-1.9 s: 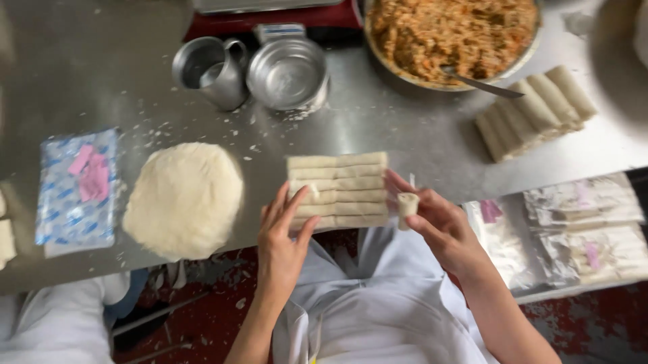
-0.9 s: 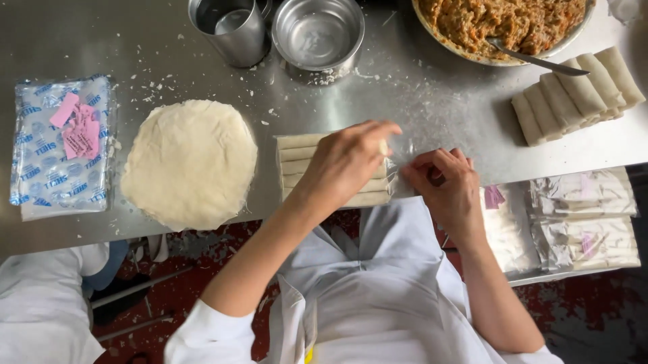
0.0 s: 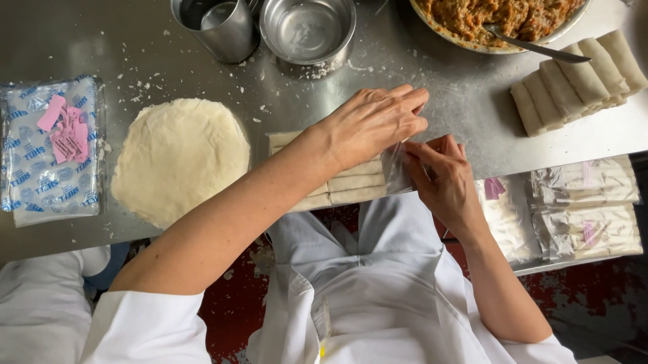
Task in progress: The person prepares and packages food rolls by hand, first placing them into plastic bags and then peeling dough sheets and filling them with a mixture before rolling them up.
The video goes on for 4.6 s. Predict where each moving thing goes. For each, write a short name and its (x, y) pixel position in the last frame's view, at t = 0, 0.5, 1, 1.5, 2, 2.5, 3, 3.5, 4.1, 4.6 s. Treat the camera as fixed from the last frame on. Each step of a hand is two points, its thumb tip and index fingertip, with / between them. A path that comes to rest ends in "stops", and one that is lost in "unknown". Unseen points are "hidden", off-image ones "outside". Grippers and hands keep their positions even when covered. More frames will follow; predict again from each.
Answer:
clear bag filled with rolls: (329, 170) (326, 169) (322, 157) (322, 160) (325, 159) (319, 169) (319, 169) (319, 169) (329, 168) (323, 162)
spring roll: hidden hidden hidden hidden (299, 191) (283, 171) (336, 165) (382, 183) (404, 144) (346, 138)
spring roll: hidden hidden (352, 148) (353, 148) (442, 138) (498, 97) (506, 108) stops
left hand: (398, 115)/(402, 134) (388, 101)/(401, 115) (345, 196)/(319, 151) (339, 179)/(326, 146) (313, 190)/(310, 174) (299, 169)/(284, 140) (331, 186)/(301, 137) (377, 198)/(373, 172) (393, 124)/(400, 129) (298, 170)/(307, 153)
right hand: (407, 157)/(402, 151) (397, 145)/(404, 155) (378, 143)/(383, 148) (386, 142)/(392, 149) (438, 156)/(454, 121) (492, 107)/(509, 99) (340, 179)/(339, 156) (388, 188)/(391, 175) (405, 149)/(416, 124) (379, 147)/(385, 102)

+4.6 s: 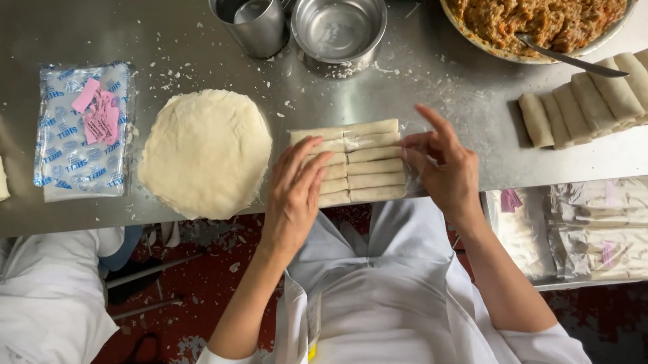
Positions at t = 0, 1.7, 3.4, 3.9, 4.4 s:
clear bag filled with rolls: (348, 164) outside hidden hidden outside
left hand: (324, 170)/(334, 153) (375, 163)/(352, 123) (387, 156)/(367, 112) stops
right hand: (405, 153)/(416, 109) outside unknown

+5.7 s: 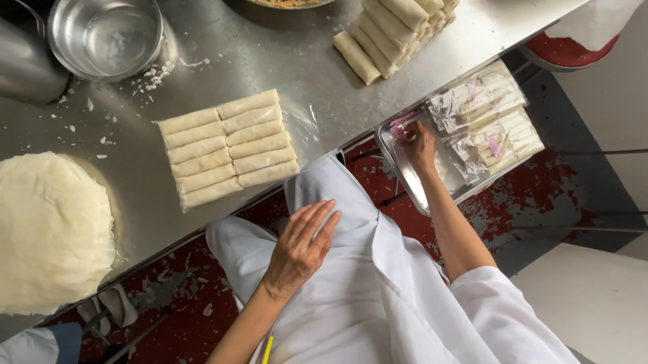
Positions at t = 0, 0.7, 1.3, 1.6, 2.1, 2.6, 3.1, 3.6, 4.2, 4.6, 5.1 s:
clear bag filled with rolls: (229, 150) (230, 151) (238, 153) (224, 142) (224, 142) (235, 169) (237, 169) (354, 217) (512, 141) (511, 135) (502, 136)
pink paper label: (403, 131) (396, 144) (276, 129) (240, 128) (237, 126) (258, 176) (261, 176) (363, 242) (502, 143) (501, 139) (500, 146)
left hand: (330, 226)/(340, 212) (249, 121)/(269, 105) (298, 100)/(288, 100) (219, 121)/(213, 103) (253, 140)/(227, 91) (261, 190)/(278, 173) (268, 190)/(258, 174) (362, 250)/(360, 229) (355, 213)/(356, 196) (344, 220)/(347, 202) (340, 222)/(343, 204)
right hand: (400, 140)/(404, 133) (399, 148)/(399, 140) (284, 126)/(293, 92) (255, 126)/(259, 56) (288, 131)/(285, 87) (308, 226)/(302, 214) (323, 168)/(317, 177) (388, 221)/(370, 193) (507, 139)/(539, 144) (510, 133)/(533, 137) (494, 141)/(542, 137)

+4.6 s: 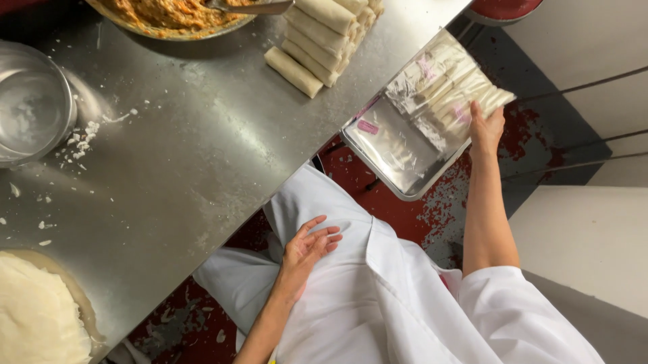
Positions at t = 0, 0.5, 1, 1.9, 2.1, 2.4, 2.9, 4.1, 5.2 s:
empty clear plastic bag: hidden hidden hidden (366, 188) (333, 228) (330, 214) (112, 321) (213, 162) (184, 197)
left hand: (324, 237)/(324, 216) (320, 240)/(320, 218) (305, 244)/(305, 223) (356, 241)/(344, 191) (339, 240)/(343, 214) (299, 235)/(303, 231) (187, 329)/(187, 341) (303, 232)/(312, 214) (227, 179)/(179, 143)
right hand: (469, 104)/(491, 103) (455, 115)/(499, 102) (422, 168)/(429, 165) (373, 190)/(370, 192) (343, 230)/(341, 234) (358, 181)/(352, 201) outside (203, 240)/(166, 220) (312, 71)/(267, 65)

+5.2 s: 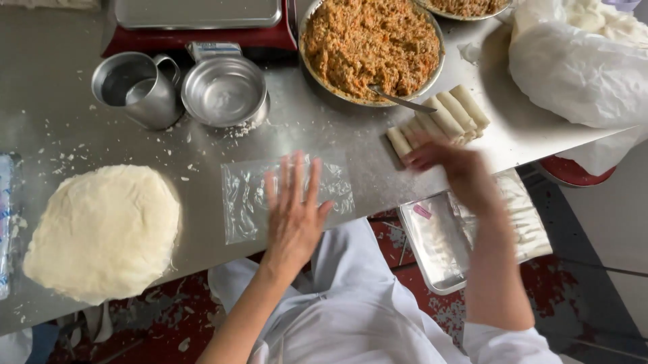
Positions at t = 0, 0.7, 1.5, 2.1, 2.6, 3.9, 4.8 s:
spring roll: (400, 144) (400, 144) (400, 144) (400, 144) (384, 143) (305, 201) (322, 217)
bunch of spring rolls: hidden (448, 123) (352, 179) (330, 198) (305, 186) (297, 211) (309, 226)
left hand: (336, 197)/(320, 160) (447, 141)/(436, 114) (348, 179)/(348, 162) (347, 207)/(344, 193) (299, 172)/(304, 158) (295, 208)/(285, 180) (315, 227)/(303, 186)
right hand: (431, 156)/(406, 140) (449, 134)/(464, 124) (357, 178)/(359, 161) (346, 215)/(339, 190) (382, 150)/(390, 145) (312, 237)/(314, 184) (323, 216)/(314, 204)

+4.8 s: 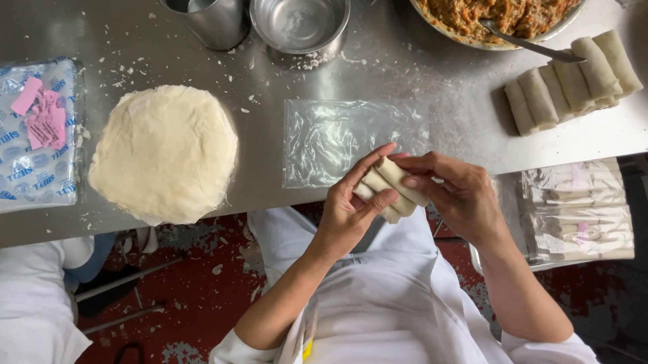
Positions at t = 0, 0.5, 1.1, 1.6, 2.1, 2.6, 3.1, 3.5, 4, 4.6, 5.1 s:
spring roll: (402, 181) (397, 167) (393, 173) (439, 154) (427, 173) (425, 182) (406, 186) (398, 188) (384, 186) (508, 167) (464, 180)
empty clear plastic bag: (354, 143) (354, 143) (354, 143) (354, 143) (354, 143) (354, 143) (354, 143) (354, 143) (354, 143) (354, 143) (379, 144)
bunch of spring rolls: (390, 189) (390, 178) (385, 182) (419, 162) (404, 181) (403, 189) (390, 191) (390, 189) (380, 188) (501, 169) (459, 180)
spring roll: (596, 68) (596, 68) (596, 68) (596, 68) (599, 56) (621, 107) (451, 160) (411, 179) (392, 172) (517, 156) (471, 168)
left hand: (400, 192)/(391, 141) (389, 176)/(382, 148) (375, 167)/(379, 155) (431, 161)/(414, 111) (425, 168)/(425, 161) (431, 180)/(431, 161) (419, 175)/(417, 147) (416, 181)/(412, 161) (372, 177)/(385, 146) (412, 164)/(410, 141) (429, 156)/(424, 165)
right hand: (407, 180)/(399, 165) (411, 198)/(420, 144) (390, 204)/(397, 159) (420, 190)/(442, 147) (595, 75)/(624, 57) (617, 109)/(638, 90) (455, 165)/(452, 142) (413, 186)/(409, 163) (391, 221)/(404, 153) (505, 203)/(508, 151) (466, 208)/(478, 166)

